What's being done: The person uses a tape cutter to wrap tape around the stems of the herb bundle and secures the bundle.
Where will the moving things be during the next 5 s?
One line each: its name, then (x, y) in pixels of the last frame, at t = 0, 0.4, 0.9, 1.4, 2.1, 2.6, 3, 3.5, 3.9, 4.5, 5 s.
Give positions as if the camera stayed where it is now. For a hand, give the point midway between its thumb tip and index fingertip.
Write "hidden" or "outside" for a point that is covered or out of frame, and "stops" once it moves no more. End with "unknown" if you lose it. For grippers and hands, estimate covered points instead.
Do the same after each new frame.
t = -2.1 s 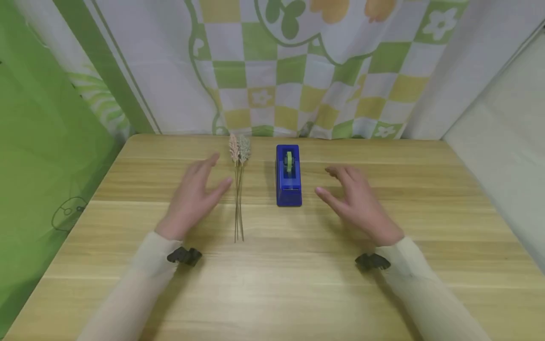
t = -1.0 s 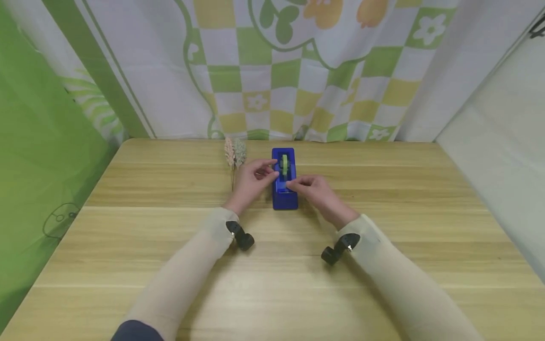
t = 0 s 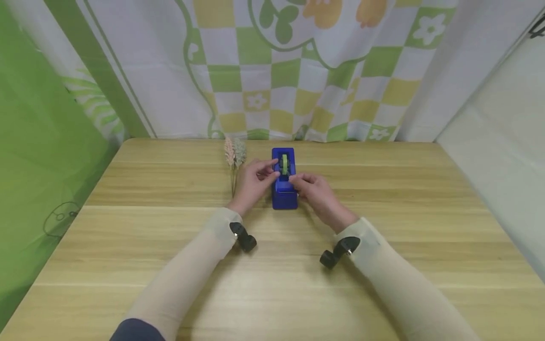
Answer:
clear tape strip: hidden hidden hidden (286, 180) (286, 185) (287, 188) (287, 192) (288, 196) (288, 199) (289, 203) (289, 206)
right hand: (292, 180) (294, 179) (292, 181) (290, 186) (291, 196) (290, 204) (292, 210) (293, 218) (293, 223) (296, 234) (297, 244)

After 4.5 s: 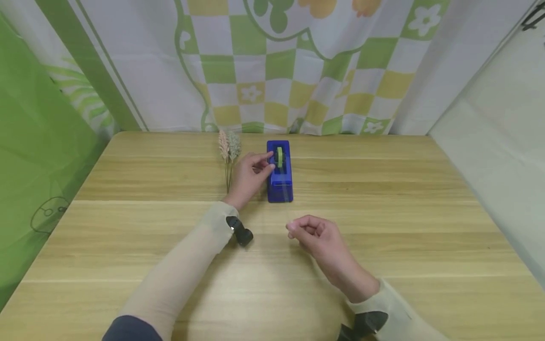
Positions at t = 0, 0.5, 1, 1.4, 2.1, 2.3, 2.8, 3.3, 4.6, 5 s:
pink and green herb bundle: (228, 170) (228, 170) (228, 170) (228, 170) (228, 170) (229, 172) (229, 172) (223, 168) (199, 171) (188, 193)
left hand: (277, 159) (278, 159) (278, 159) (277, 157) (233, 180) (233, 185) (232, 183) (229, 180) (196, 185) (178, 207)
right hand: (292, 227) (293, 238) (291, 247) (292, 246) (293, 246) (293, 246) (293, 246) (291, 246) (291, 243) (292, 241)

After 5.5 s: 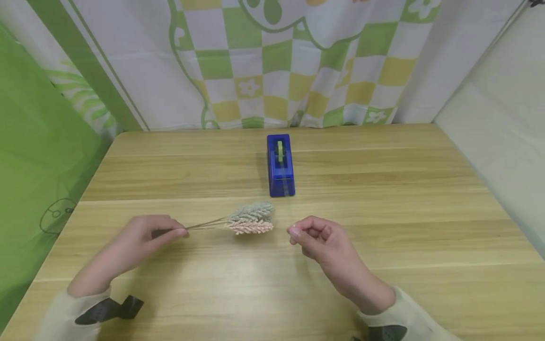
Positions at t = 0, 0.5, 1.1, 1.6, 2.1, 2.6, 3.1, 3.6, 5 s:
pink and green herb bundle: (204, 224) (254, 218) (294, 214) (302, 218) stops
left hand: (192, 233) (241, 224) (279, 219) (286, 223) stops

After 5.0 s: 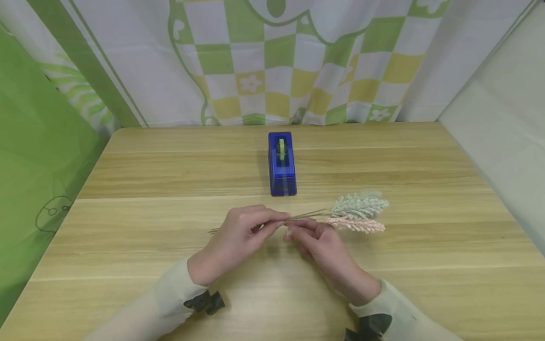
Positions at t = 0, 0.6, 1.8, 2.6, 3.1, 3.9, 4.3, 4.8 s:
right hand: (291, 225) (289, 269) (293, 214) (298, 214) (299, 211) (304, 223) stops

